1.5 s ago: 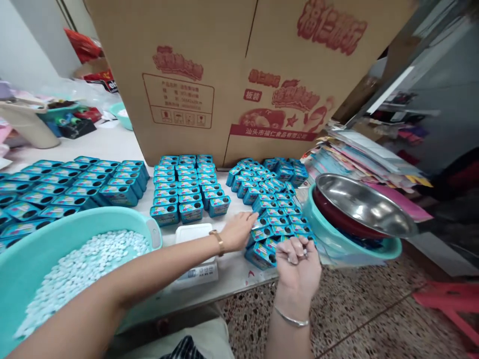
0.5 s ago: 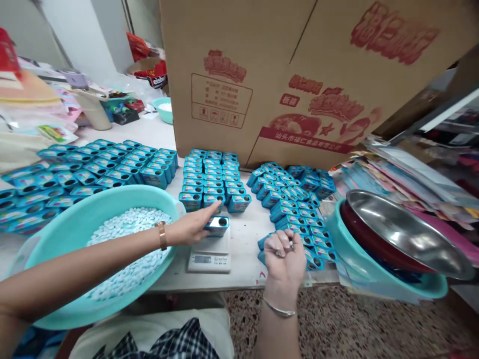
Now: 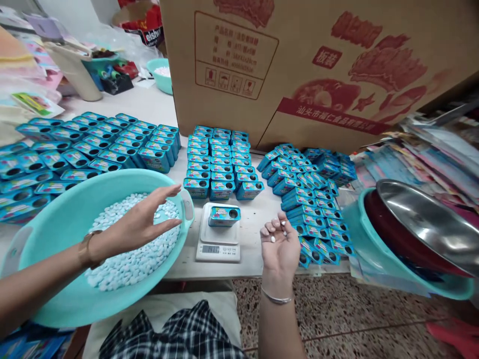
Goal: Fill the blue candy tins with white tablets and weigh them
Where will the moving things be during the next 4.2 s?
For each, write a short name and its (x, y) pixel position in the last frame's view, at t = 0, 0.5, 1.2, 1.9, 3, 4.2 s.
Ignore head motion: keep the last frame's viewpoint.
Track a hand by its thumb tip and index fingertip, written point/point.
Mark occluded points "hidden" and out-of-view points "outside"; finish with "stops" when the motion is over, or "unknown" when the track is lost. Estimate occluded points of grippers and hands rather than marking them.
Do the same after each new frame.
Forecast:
handful of white tablets: hidden hidden hidden hidden (148, 226) (276, 205)
left hand: (180, 222)/(181, 187) (207, 225)/(214, 195) (231, 226)/(235, 201) (97, 237)/(81, 208) (52, 228)/(55, 202) (225, 230)/(230, 198)
right hand: (286, 220)/(283, 216) (274, 197)/(267, 199) (266, 190)/(252, 193) (108, 280)/(136, 248) (154, 203)/(148, 210) (291, 189)/(290, 199)

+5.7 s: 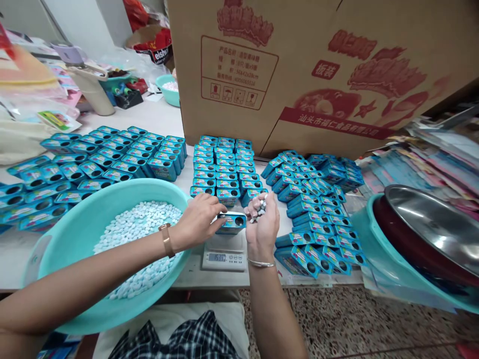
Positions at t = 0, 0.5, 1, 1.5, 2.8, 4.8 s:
blue candy tin: (231, 222) (231, 224) (231, 224) (230, 221) (234, 224) (244, 228)
handful of white tablets: (259, 209) (268, 211) (266, 210) (260, 207) (279, 229) (259, 235)
left hand: (227, 219)/(227, 214) (222, 210)/(222, 213) (219, 219)/(221, 214) (226, 232)/(230, 213) (228, 227)/(233, 216) (252, 220)/(251, 224)
right hand: (272, 192)/(263, 200) (284, 193)/(275, 202) (280, 193)/(272, 200) (274, 192)/(265, 199) (288, 215)/(287, 222) (265, 221)/(266, 226)

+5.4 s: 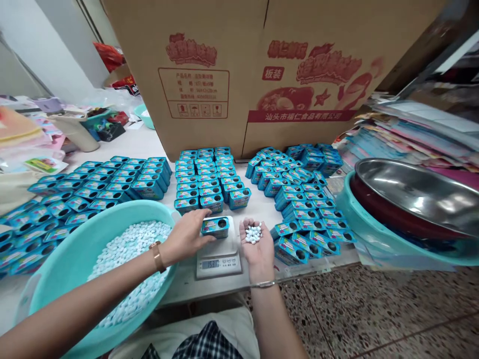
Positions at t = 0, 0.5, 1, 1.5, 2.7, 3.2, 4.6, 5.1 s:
blue candy tin: (215, 227) (215, 227) (222, 225) (220, 227) (228, 221) (251, 200) stops
blue candy tin: (284, 229) (284, 229) (284, 229) (284, 229) (284, 229) (284, 229) (214, 227) (209, 225)
handful of white tablets: (253, 234) (265, 233) (253, 226) (252, 227) (326, 252) (348, 262) (294, 247) (271, 234)
left hand: (213, 237)/(212, 214) (211, 237)/(208, 210) (225, 236)/(230, 226) (231, 224)/(231, 225) (235, 226)/(239, 215) (285, 224)/(286, 205) (212, 231)/(221, 220) (195, 223)/(190, 196)
right hand: (260, 223)/(259, 223) (269, 219)/(269, 224) (259, 210)/(260, 216) (256, 213)/(258, 217) (336, 238)/(340, 245) (360, 250)/(362, 256) (301, 232)/(303, 237) (275, 219)/(278, 226)

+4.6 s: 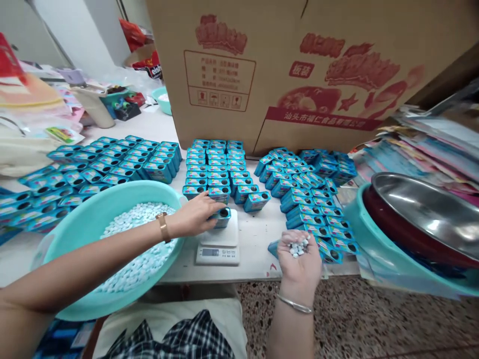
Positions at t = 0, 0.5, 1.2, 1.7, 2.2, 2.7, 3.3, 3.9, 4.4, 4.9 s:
blue candy tin: (219, 216) (215, 214) (215, 214) (222, 215) (264, 204) (258, 208) stops
blue candy tin: (274, 248) (274, 248) (274, 248) (274, 248) (274, 248) (276, 237) (219, 212) (219, 212) (222, 212) (223, 212)
handful of white tablets: (298, 247) (276, 231) (263, 215) (288, 228) (355, 268) (353, 273) (295, 239) (279, 229) (252, 203) (249, 197)
left hand: (217, 220)/(228, 211) (203, 209)/(201, 183) (203, 204)/(207, 196) (223, 223)/(228, 210) (271, 217)/(277, 199) (272, 244)/(270, 229) (217, 225)/(201, 175) (198, 222)/(192, 184) (227, 222)/(227, 194) (229, 219)/(229, 205)
right hand: (307, 234)/(308, 240) (282, 218)/(284, 225) (270, 200)/(268, 207) (297, 212)/(297, 220) (374, 257)/(373, 264) (369, 262)/(371, 268) (305, 224)/(306, 231) (287, 213)/(288, 221) (262, 185)/(257, 192) (257, 183)/(255, 190)

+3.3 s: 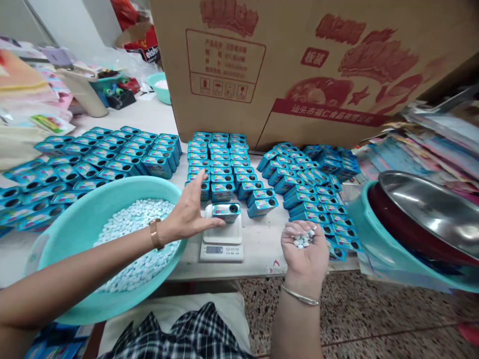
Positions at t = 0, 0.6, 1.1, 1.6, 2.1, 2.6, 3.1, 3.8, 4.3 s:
handful of white tablets: (303, 239) (286, 229) (260, 202) (256, 196) (300, 221) (294, 221) (276, 211) (301, 230) (283, 229)
left hand: (224, 225)/(207, 172) (205, 224)/(197, 182) (233, 221)/(233, 192) (235, 218)/(235, 203) (237, 220)/(235, 191) (217, 212)/(223, 200) (220, 208)/(219, 210) (219, 200)/(221, 182) (224, 221)/(227, 200)
right hand: (313, 225)/(314, 231) (296, 213)/(296, 221) (271, 184)/(266, 192) (265, 181)/(262, 189) (313, 207)/(314, 216) (305, 206)/(304, 215) (286, 197)/(285, 204) (308, 217)/(310, 225) (291, 220)/(293, 221)

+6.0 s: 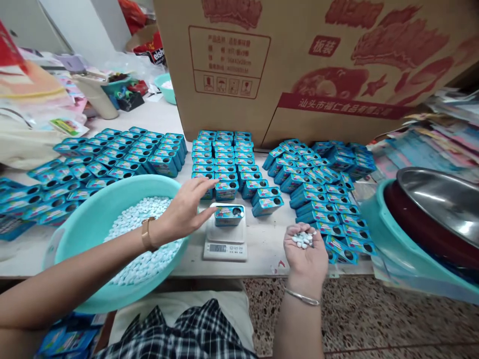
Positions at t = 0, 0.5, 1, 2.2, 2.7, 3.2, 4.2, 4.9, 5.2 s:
blue candy tin: (229, 214) (231, 213) (237, 214) (235, 215) (231, 213) (263, 220) (283, 213) (283, 213) hidden
blue candy tin: (325, 248) (325, 248) (325, 248) (325, 248) (325, 248) (325, 248) (263, 232) (227, 210) (227, 210)
handful of white tablets: (302, 239) (299, 237) (297, 236) (290, 222) (308, 235) (342, 254) (363, 269) (286, 230) (276, 213)
left hand: (216, 209)/(220, 182) (224, 211)/(233, 203) (240, 215)/(245, 211) (237, 209)/(239, 211) (239, 208)/(239, 210) (267, 225)/(277, 217) (261, 239)/(257, 223) (217, 221)/(207, 175) (222, 224)/(218, 184)
right hand: (310, 228)/(313, 231) (305, 225)/(308, 229) (304, 223)/(305, 228) (301, 211)/(303, 215) (319, 226)/(322, 230) (359, 248)/(361, 253) (380, 264)/(385, 270) (293, 215)/(292, 220) (284, 200)/(281, 206)

